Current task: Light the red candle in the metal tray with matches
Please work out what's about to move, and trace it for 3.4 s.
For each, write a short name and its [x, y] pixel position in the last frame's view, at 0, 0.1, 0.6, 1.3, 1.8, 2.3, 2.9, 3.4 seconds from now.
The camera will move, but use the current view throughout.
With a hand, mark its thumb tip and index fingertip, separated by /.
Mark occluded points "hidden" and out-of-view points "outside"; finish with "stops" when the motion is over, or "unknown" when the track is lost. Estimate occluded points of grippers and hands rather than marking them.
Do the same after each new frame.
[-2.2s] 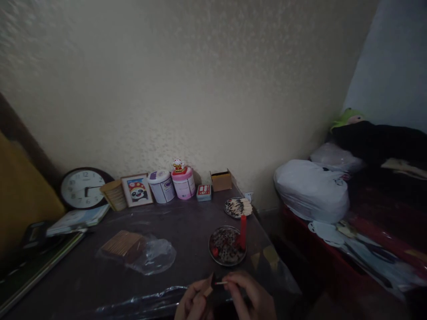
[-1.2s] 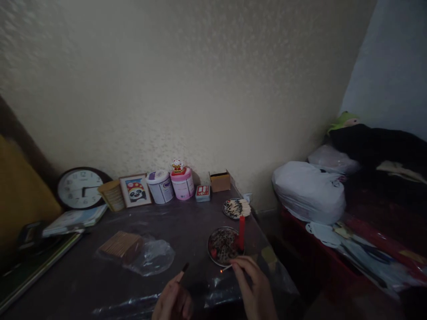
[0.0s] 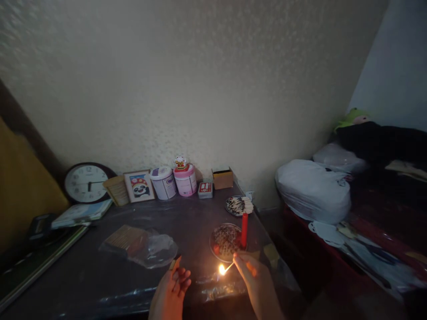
small brown matchbox: [175, 264] [176, 263] [175, 263] [175, 263] [182, 262] stops
wooden matchstick: [228, 267] [228, 266] [225, 269] [224, 272] [221, 273] [220, 272] stops
left hand: [174, 273]/[174, 268] [176, 275]/[175, 270] [175, 271]/[176, 268] [177, 269]/[179, 266] [180, 268]/[185, 263] [181, 267]/[188, 261] [182, 268]/[186, 262] [178, 268]/[185, 260]
right hand: [235, 256]/[232, 263] [236, 255]/[232, 266] [235, 255]/[233, 268] [230, 260]/[225, 265] [228, 261]/[223, 265] [226, 261]/[221, 265] stops

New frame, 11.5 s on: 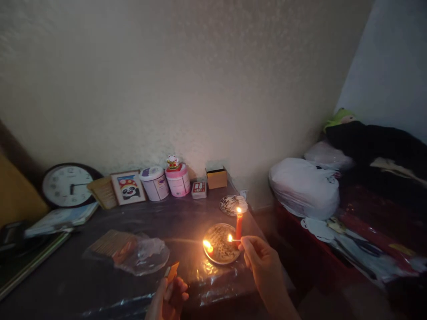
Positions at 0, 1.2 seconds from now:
wooden matchstick: [236, 241] [234, 277]
right hand: [243, 237]/[241, 249] [241, 269]/[245, 279]

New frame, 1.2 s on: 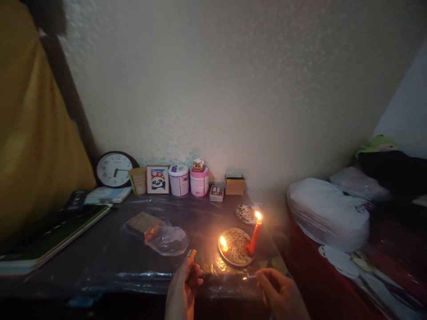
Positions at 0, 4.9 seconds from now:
small brown matchbox: [191, 259] [237, 281]
right hand: [259, 271]/[260, 282] [240, 280]/[237, 274]

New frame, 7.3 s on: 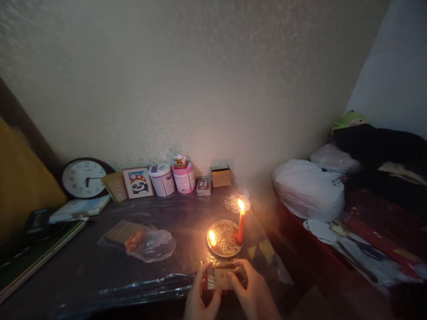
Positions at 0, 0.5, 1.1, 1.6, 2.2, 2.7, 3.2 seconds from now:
small brown matchbox: [222, 278] [221, 286] [221, 297] [231, 298] [227, 298] stops
left hand: [219, 284]/[212, 265] [224, 294]/[220, 268] [228, 300]/[225, 273] [235, 305]/[229, 273] [220, 307]/[222, 270] [216, 292]/[217, 267] [218, 290]/[219, 271]
right hand: [232, 272]/[231, 268] [231, 279]/[230, 289] [230, 295]/[228, 307] [233, 267]/[233, 280] [235, 265]/[234, 280] [234, 267]/[231, 280] [234, 268]/[232, 281]

